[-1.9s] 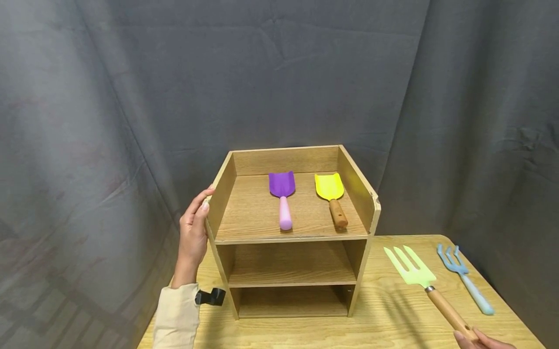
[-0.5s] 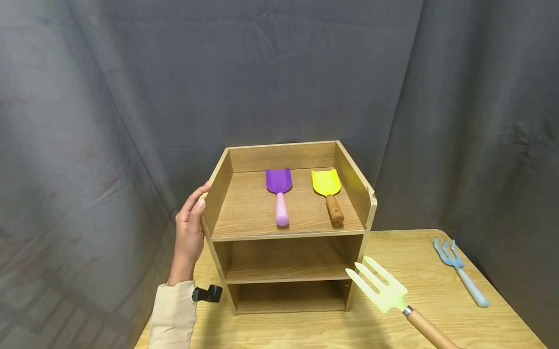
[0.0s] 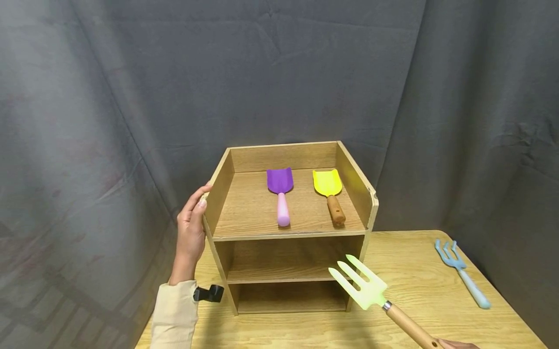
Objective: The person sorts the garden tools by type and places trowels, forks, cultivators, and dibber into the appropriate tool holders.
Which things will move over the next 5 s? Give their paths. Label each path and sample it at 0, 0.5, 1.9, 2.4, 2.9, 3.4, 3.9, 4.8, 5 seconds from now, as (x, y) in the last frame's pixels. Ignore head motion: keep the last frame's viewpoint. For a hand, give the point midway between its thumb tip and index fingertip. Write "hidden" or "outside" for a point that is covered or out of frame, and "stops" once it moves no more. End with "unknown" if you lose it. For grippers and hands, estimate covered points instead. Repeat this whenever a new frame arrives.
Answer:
light green garden fork with wooden handle: hidden (368, 293) (338, 259) (335, 253) (332, 249) (330, 249) (330, 248) stops

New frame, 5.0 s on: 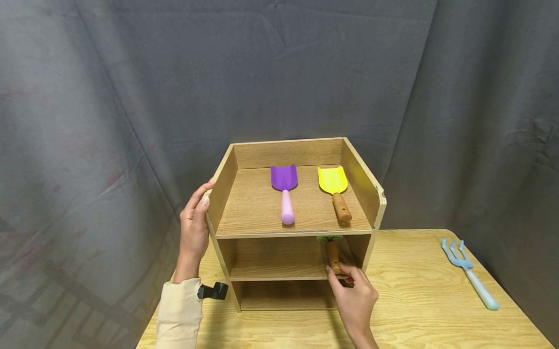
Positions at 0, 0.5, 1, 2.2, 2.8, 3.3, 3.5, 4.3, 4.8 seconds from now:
right hand: (338, 271) (336, 271) (340, 271) (352, 276) (376, 285) (390, 287) (396, 286) (424, 284) (443, 282)

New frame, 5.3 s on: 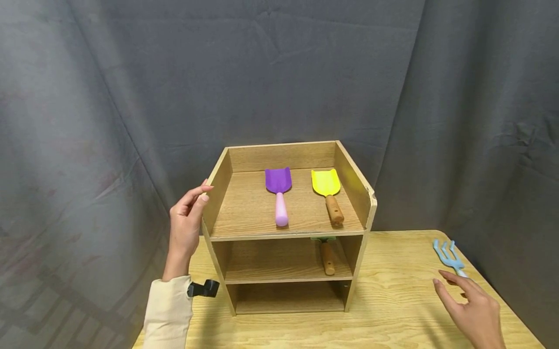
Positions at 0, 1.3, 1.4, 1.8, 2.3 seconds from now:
right hand: (446, 280) (466, 281) (469, 281) (480, 278) (491, 278)

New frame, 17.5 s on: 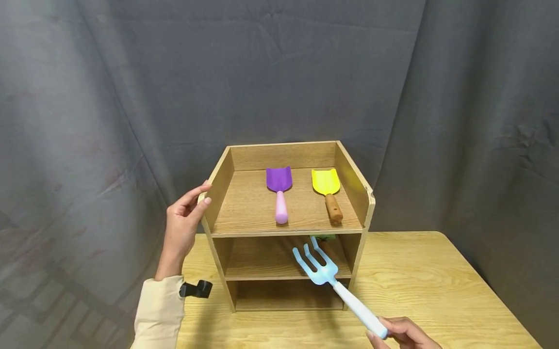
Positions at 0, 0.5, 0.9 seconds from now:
light blue hand cultivator: (336, 285) (326, 272) (321, 268)
right hand: (380, 330) (360, 318) (351, 311)

